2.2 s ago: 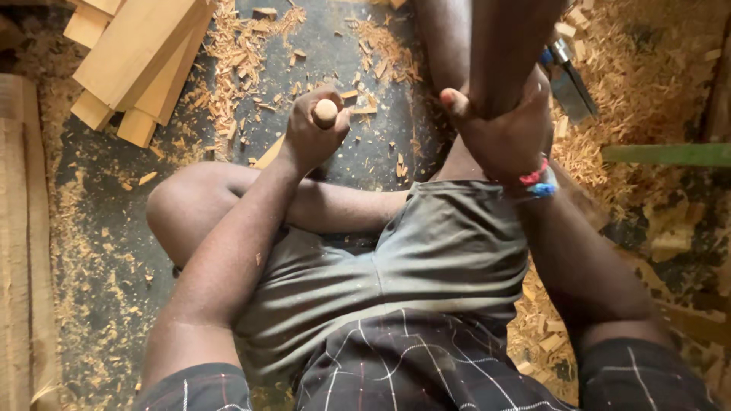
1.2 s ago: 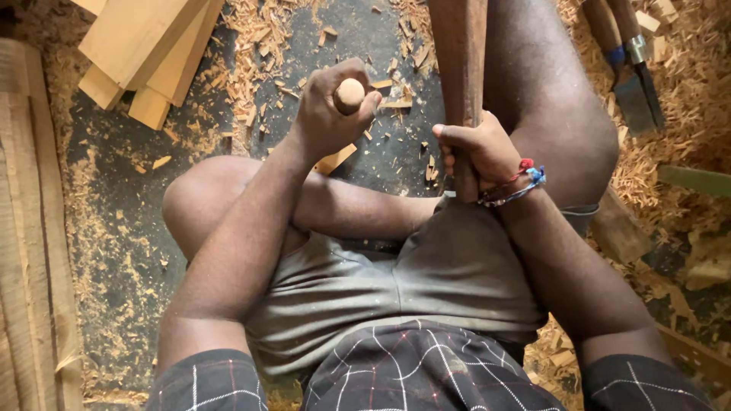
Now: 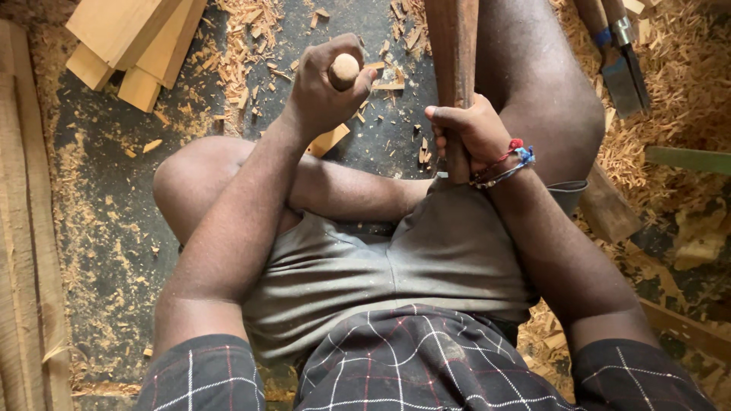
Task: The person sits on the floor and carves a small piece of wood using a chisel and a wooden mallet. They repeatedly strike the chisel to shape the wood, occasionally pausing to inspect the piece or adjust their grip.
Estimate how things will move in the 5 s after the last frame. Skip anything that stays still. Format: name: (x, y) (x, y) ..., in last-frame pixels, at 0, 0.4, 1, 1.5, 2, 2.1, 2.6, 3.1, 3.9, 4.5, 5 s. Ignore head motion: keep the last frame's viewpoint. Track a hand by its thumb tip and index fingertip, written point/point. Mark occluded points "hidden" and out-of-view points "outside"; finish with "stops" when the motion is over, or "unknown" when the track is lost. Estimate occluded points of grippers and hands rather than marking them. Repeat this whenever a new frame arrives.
wide chisel with light wooden handle: (343, 74) (352, 70) (339, 49) (330, 40) (336, 45) (341, 49) (341, 57) (317, 69) (321, 84) (299, 61) (323, 54)
dark wooden mallet: (453, 48) (455, 55) (451, 55) (449, 56) (447, 57) (446, 56) (624, 23) (502, 5) outside (549, 20) (533, 22)
left hand: (371, 69)/(356, 73) (382, 68)/(363, 70) (368, 51)/(354, 52) (361, 41)/(348, 41) (364, 47)/(351, 52) (366, 51)/(354, 55) (362, 58)/(351, 61) (341, 63)/(330, 68) (343, 73)/(332, 75) (329, 46)/(316, 58) (348, 42)/(332, 46)
right hand: (428, 112)/(439, 117) (427, 112)/(440, 115) (426, 115)/(439, 112) (426, 116)/(438, 112) (425, 116)/(437, 115) (423, 117)/(436, 114) (525, 74)/(537, 77) (496, 52)/(517, 54) (521, 11)/(536, 20) (492, 65)/(509, 61) (505, 48)/(514, 34)

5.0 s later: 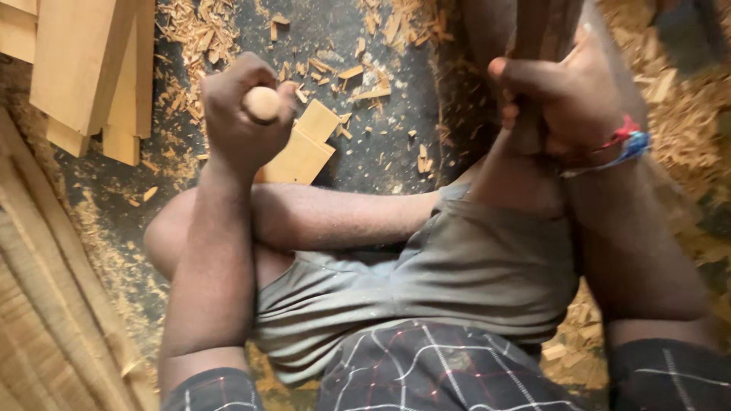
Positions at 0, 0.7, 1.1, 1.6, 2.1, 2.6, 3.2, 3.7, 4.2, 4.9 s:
wide chisel with light wooden handle: (263, 107) (260, 109) (291, 111) (280, 126) (248, 94) (246, 159) (278, 151) (282, 129) (208, 121) (254, 98)
dark wooden mallet: (543, 23) (537, 37) (489, 42) (465, 24) (408, 56) (366, 47) (376, 64) (363, 56) (367, 69) (358, 73)
small light wood piece with tenon: (292, 161) (292, 161) (292, 161) (292, 161) (292, 161) (296, 163) (306, 169) (289, 172) (293, 177) (293, 177)
left hand: (291, 81)/(272, 94) (304, 91)/(289, 105) (320, 98)/(306, 108) (300, 110)/(290, 112) (267, 84)/(249, 87) (317, 173)/(282, 131) (317, 155)/(290, 134) (315, 148)/(294, 129) (260, 106)/(230, 105) (308, 86)/(280, 92)
right hand: (502, 68)/(515, 41) (475, 110)/(493, 107) (438, 128)/(483, 86) (444, 96)/(470, 80) (382, 142)/(387, 126) (373, 148)/(394, 152) (378, 151)/(399, 157) (377, 160)/(400, 151) (390, 189)/(393, 154) (379, 205)/(378, 173)

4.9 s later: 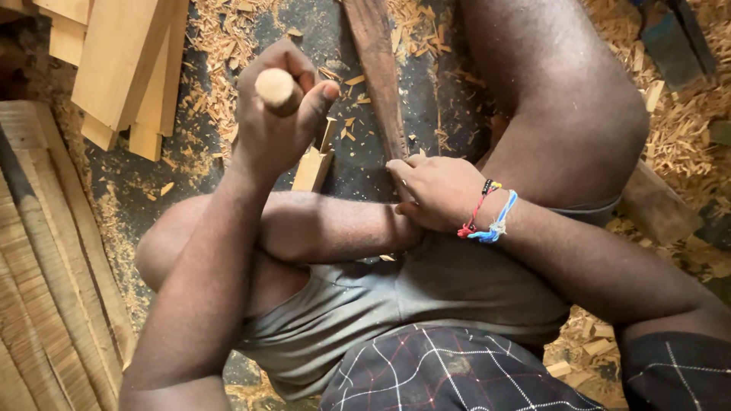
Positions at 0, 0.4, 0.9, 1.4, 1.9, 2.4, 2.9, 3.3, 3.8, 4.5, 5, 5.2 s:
wide chisel with light wooden handle: (281, 96) (303, 84) hidden hidden hidden hidden hidden hidden hidden hidden hidden hidden
left hand: (336, 84)/(307, 91) (350, 84)/(324, 87) (356, 94)/(338, 80) (315, 125)/(314, 101) (287, 129)/(302, 99) (258, 114)/(293, 86) (242, 118)/(285, 84) (278, 94)/(320, 73) (311, 129)/(321, 105) (329, 141)/(326, 97) (263, 97)/(295, 75) (223, 115)/(260, 86)
right hand: (400, 208)/(398, 175) (382, 193)/(374, 157) (306, 165)/(315, 123) (202, 194)/(247, 138) (201, 202)/(228, 154) (213, 186)/(250, 150) (193, 200)/(219, 164) (184, 169)/(215, 134) (185, 179)/(232, 148) (190, 174)/(229, 142) (181, 164)/(229, 140) (173, 170)/(217, 144)

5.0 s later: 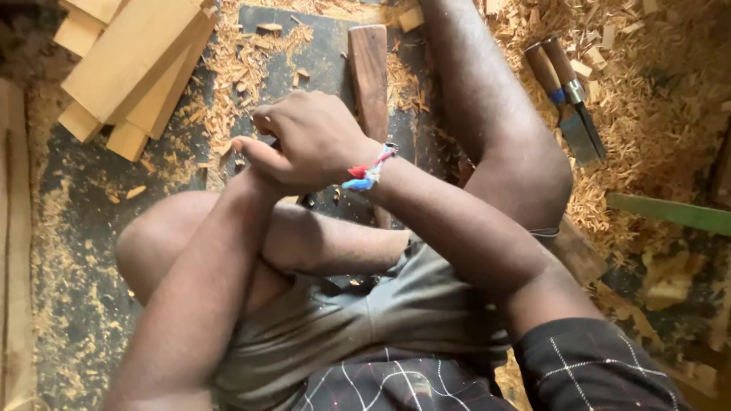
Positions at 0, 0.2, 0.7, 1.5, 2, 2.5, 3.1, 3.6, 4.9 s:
wide chisel with light wooden handle: hidden hidden hidden (493, 99) (422, 131) (370, 211) (397, 209) (399, 199) (387, 226)
small light wood piece with tenon: (288, 200) (288, 200) (288, 200) (323, 194) (333, 208) hidden hidden hidden hidden
left hand: (290, 114)/(316, 105) (257, 118)/(292, 104) (330, 139)/(324, 109) (334, 224)/(305, 195) (338, 220)/(312, 191) unknown
right hand: (239, 137)/(275, 131) (228, 141)/(263, 132) (265, 104)/(273, 97) (499, 90)/(482, 88) (408, 142)/(408, 134) (378, 220)/(365, 204) (409, 220)/(390, 201) (412, 204)/(394, 196) (403, 239)/(387, 217)

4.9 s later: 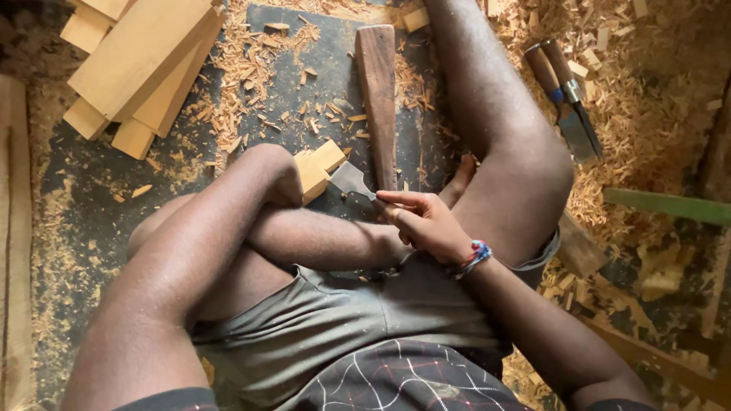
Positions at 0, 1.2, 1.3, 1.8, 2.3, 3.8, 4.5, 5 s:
wide chisel with light wooden handle: (378, 203) (369, 215) (370, 215) (370, 217) (371, 216) (390, 182) (384, 179) (381, 160)
right hand: (393, 214)/(377, 196) (376, 229)/(370, 208) (377, 229)/(371, 208) (376, 231)/(371, 210) (378, 229)/(372, 208) (393, 193)/(387, 175) (390, 195)/(383, 172) (393, 172)/(383, 148)

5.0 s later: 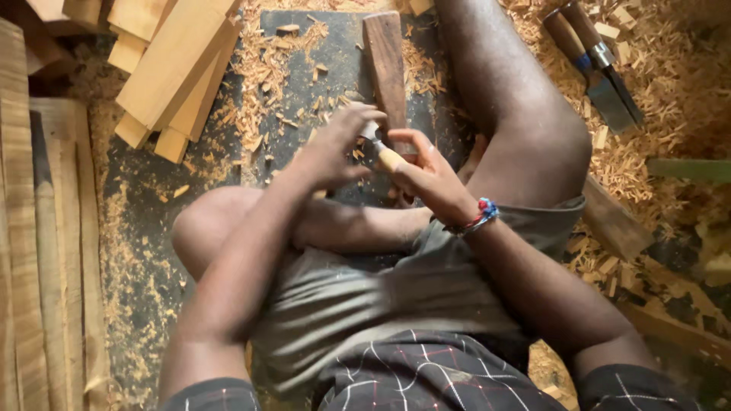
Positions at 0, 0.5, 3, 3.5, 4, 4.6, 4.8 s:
wide chisel with light wooden handle: (383, 151) (348, 86) (361, 126) (360, 119) (361, 124) (308, 93) (318, 87)
dark wooden mallet: (389, 91) (389, 91) (455, 84) (451, 90) (450, 83) (415, 76) (391, 70)
left hand: (368, 169)/(372, 110) (366, 95)/(364, 82) (379, 128)/(371, 120) (380, 126)/(374, 117) (382, 124)/(377, 116) (337, 86)/(324, 86) (345, 85)/(334, 72)
right hand: (393, 161)/(386, 139) (392, 120)/(422, 95) (439, 88)/(444, 79) (427, 84)/(434, 84) (426, 80)/(432, 73) (412, 95)/(424, 62) (407, 96)/(413, 58)

